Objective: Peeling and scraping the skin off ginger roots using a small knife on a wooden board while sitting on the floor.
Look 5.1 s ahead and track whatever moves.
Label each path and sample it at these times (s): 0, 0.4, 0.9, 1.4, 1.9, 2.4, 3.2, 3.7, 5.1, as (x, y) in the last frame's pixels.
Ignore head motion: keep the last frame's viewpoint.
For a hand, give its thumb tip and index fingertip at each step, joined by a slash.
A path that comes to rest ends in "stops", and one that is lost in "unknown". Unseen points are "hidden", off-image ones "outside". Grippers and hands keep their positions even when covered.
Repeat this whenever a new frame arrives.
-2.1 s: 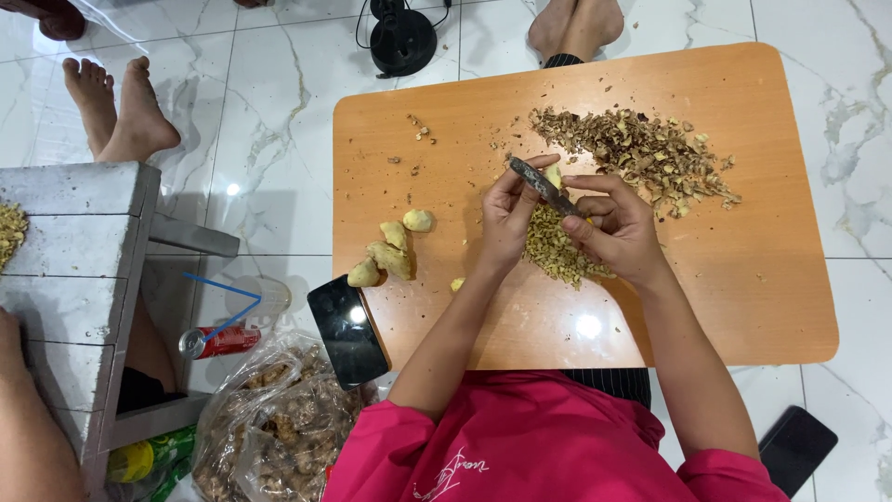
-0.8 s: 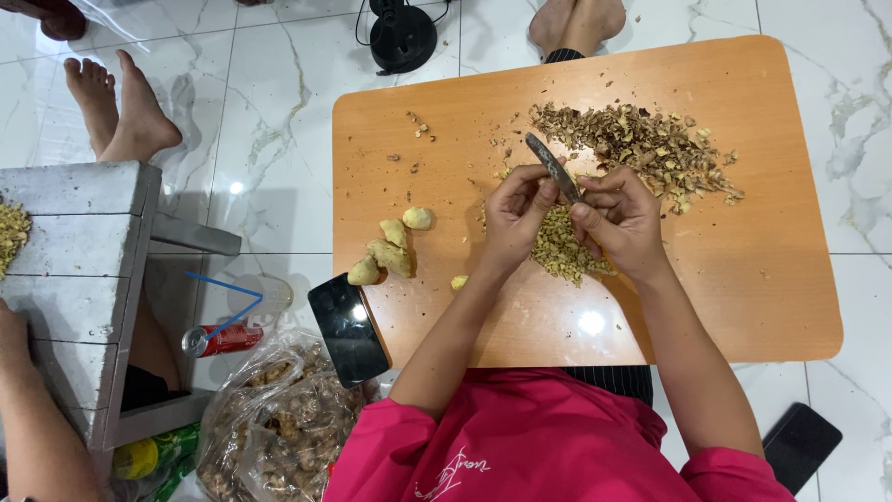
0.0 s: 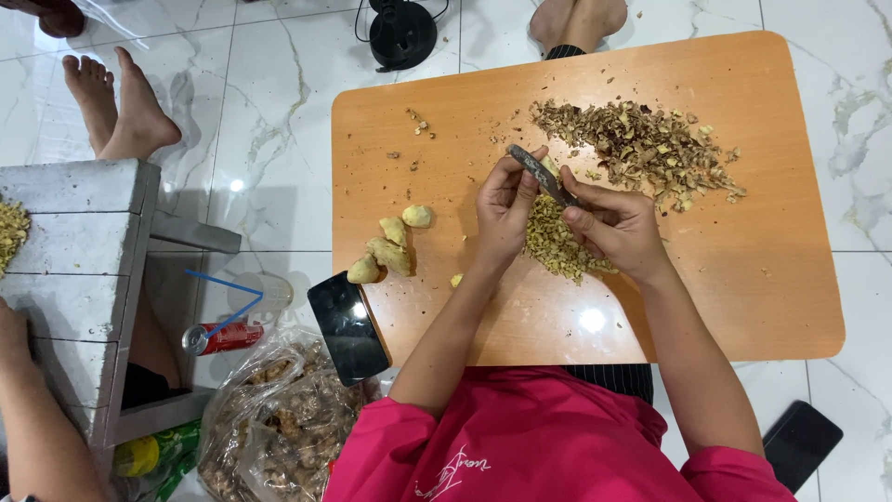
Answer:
small knife with yellow handle: (560, 194) (561, 192) (562, 188) (597, 204) (674, 157) (681, 157) (557, 221) (547, 230) (538, 239)
partly peeled ginger piece: (548, 169) (548, 168) (551, 169) (550, 168) (550, 171) (556, 171) (538, 190) (528, 196) (519, 211)
left hand: (532, 174)/(537, 167) (533, 176)/(537, 167) (537, 176)/(536, 166) (539, 172)/(534, 152) (541, 177)/(537, 149) (571, 187)/(550, 162) (521, 180)/(545, 193) (503, 175)/(531, 193) (499, 188)/(526, 210)
right hand: (568, 209)/(563, 176) (565, 205)/(562, 173) (567, 202)/(567, 170) (596, 187)/(591, 150) (697, 147)/(672, 121) (706, 151)/(683, 146) (564, 235)/(555, 185) (554, 245)/(548, 182) (545, 249)/(539, 200)

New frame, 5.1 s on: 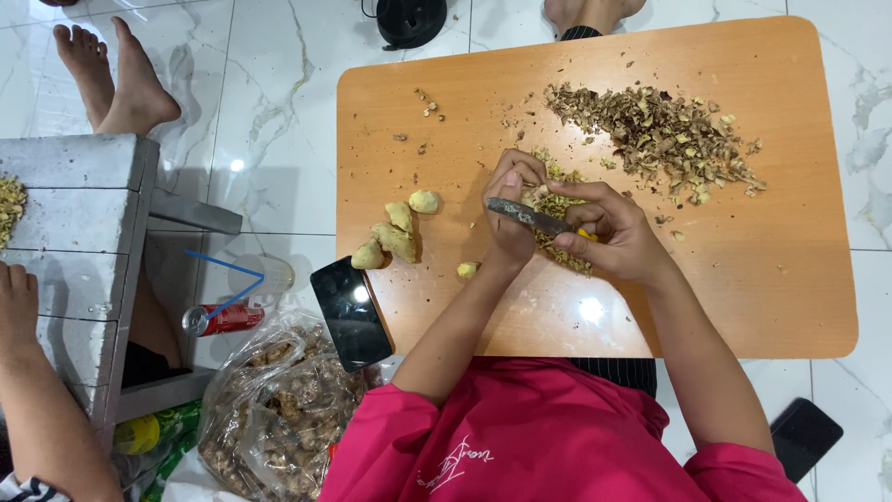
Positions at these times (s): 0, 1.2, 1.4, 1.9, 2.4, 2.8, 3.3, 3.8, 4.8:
small knife with yellow handle: (552, 226) (553, 223) (543, 225) (547, 226) (552, 223) (550, 222) (660, 159) (713, 171) (734, 196)
partly peeled ginger piece: (534, 197) (534, 195) (525, 195) (528, 198) (531, 196) (528, 195) (523, 190) (518, 184) (495, 169)
left hand: (514, 171)/(541, 196) (500, 171)/(539, 194) (498, 169)/(533, 194) (505, 173)/(538, 199) (499, 177)/(538, 196) (497, 192)/(539, 194) (490, 187)/(534, 189) (492, 190)/(527, 179) (479, 176)/(507, 159)
right hand: (559, 237)/(554, 185) (559, 239)/(546, 201) (554, 237)/(537, 203) (553, 237)/(542, 205) (558, 233)/(548, 203) (558, 230)/(550, 202) (664, 155)/(667, 115) (749, 144)/(706, 134) (667, 176)/(795, 127)

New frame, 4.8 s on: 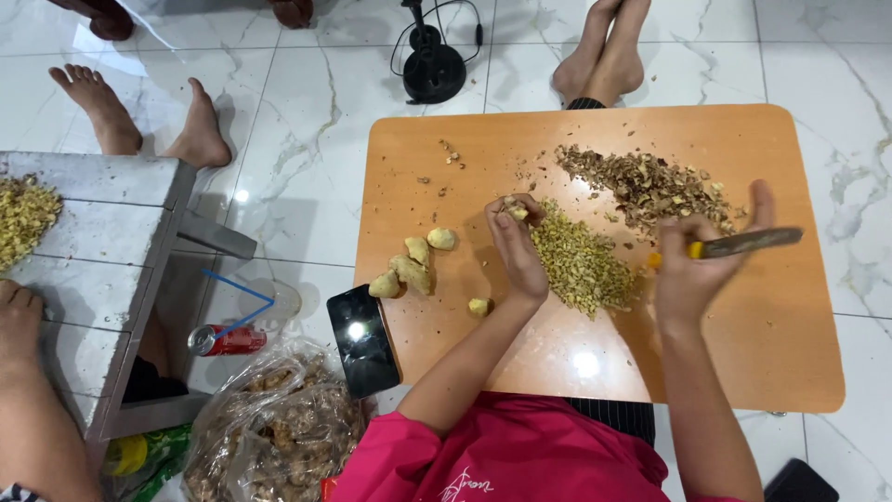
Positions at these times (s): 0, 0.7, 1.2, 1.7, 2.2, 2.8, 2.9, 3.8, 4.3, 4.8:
small knife with yellow handle: (725, 245) (707, 273) (775, 277) (853, 385) (645, 188) (555, 237) (558, 235) stops
partly peeled ginger piece: (516, 209) (509, 210) (515, 208) (533, 213) (541, 200) (551, 210) stops
left hand: (503, 214)/(526, 201) (495, 216)/(519, 203) (499, 216)/(525, 200) (537, 218)/(537, 204) (535, 205)/(530, 173) (531, 194)/(548, 185) (537, 197)/(554, 189) (546, 196)/(565, 188) stops
right hand: (666, 226)/(774, 190) (697, 311)/(719, 297) (744, 321)/(769, 313) (796, 358)/(794, 354) (634, 243)/(627, 222) (570, 246)/(569, 195) (570, 247)/(573, 193) (566, 243)/(561, 194) (564, 243)/(558, 197) (571, 244)/(565, 210)

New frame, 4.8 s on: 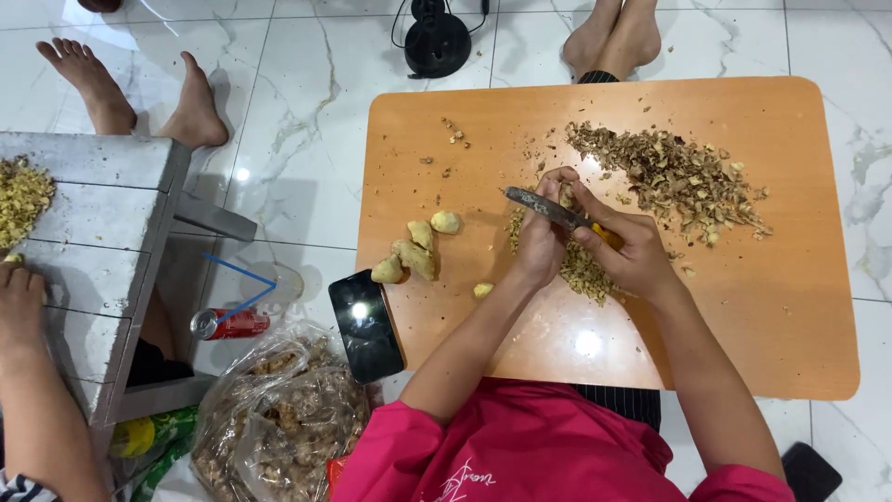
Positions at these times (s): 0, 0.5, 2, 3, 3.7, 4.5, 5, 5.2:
small knife with yellow handle: (569, 218) (569, 218) (573, 217) (569, 210) (575, 198) (677, 169) (579, 209) (580, 206)
left hand: (553, 181)/(574, 176) (551, 185)/(573, 179) (551, 181)/(565, 176) (549, 187)/(555, 170) (550, 185)/(556, 173) (547, 181)/(562, 163) stops
right hand: (581, 234)/(576, 199) (578, 231)/(573, 201) (588, 231)/(578, 211) (579, 222)/(571, 200) (586, 211)/(584, 183) (671, 178)/(695, 173) (586, 222)/(581, 193) (588, 220)/(581, 192)

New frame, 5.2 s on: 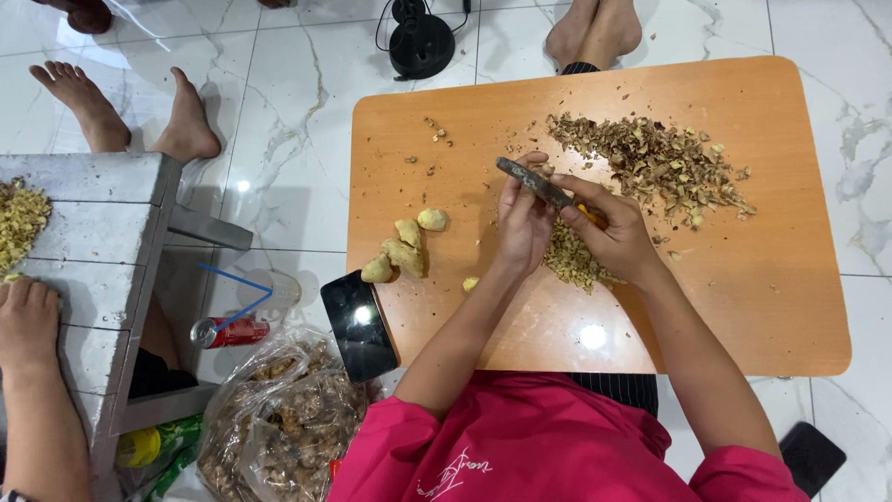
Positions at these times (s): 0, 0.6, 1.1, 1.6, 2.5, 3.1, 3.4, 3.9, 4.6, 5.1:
small knife with yellow handle: (557, 197) (559, 197) (555, 198) (558, 198) (574, 210) (695, 148) (653, 181) (575, 187) (568, 193) (566, 194)
partly peeled ginger piece: (542, 173) (548, 176) (544, 177) (550, 180) (549, 188) (521, 165) (532, 165) (546, 161) stops
left hand: (530, 177)/(539, 156) (535, 183)/(540, 163) (533, 186)/(537, 165) (534, 180)/(543, 162) (531, 172)/(554, 160) (539, 179)/(518, 141) (546, 177)/(525, 138) (560, 183)/(536, 144) (540, 172)/(540, 144) (541, 175)/(543, 146)
right hand: (566, 210)/(557, 183) (565, 210)/(559, 185) (562, 207)/(555, 186) (573, 207)/(562, 184) (588, 213)/(572, 191) (707, 146)/(699, 111) (657, 156)/(661, 156) (587, 204)/(583, 164) (578, 210)/(573, 171) (581, 211)/(574, 178)

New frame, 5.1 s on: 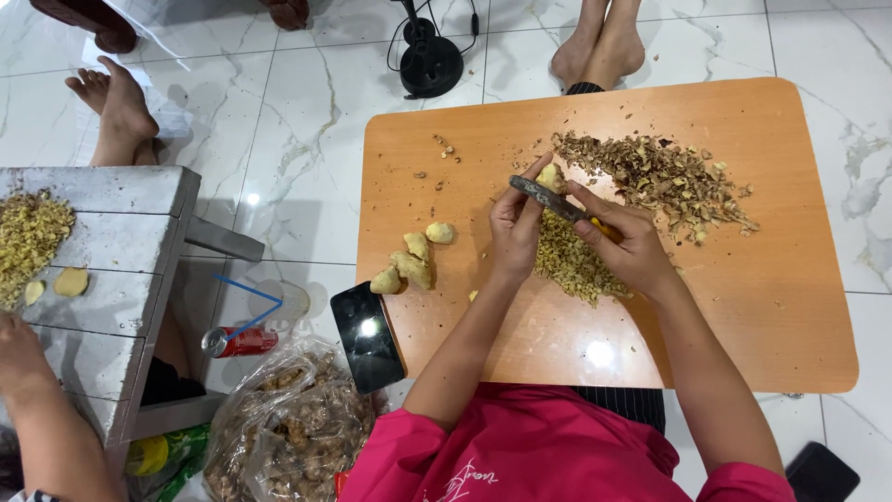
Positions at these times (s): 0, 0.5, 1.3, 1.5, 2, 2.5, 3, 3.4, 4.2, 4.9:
left hand: (543, 191)/(544, 164) (548, 197)/(550, 168) (550, 195)/(551, 168) (551, 195)/(552, 170) (550, 195)/(546, 167) (553, 195)/(550, 170) (555, 197)/(552, 169) (558, 198)/(555, 170) (560, 199)/(563, 175) (559, 200)/(562, 176)

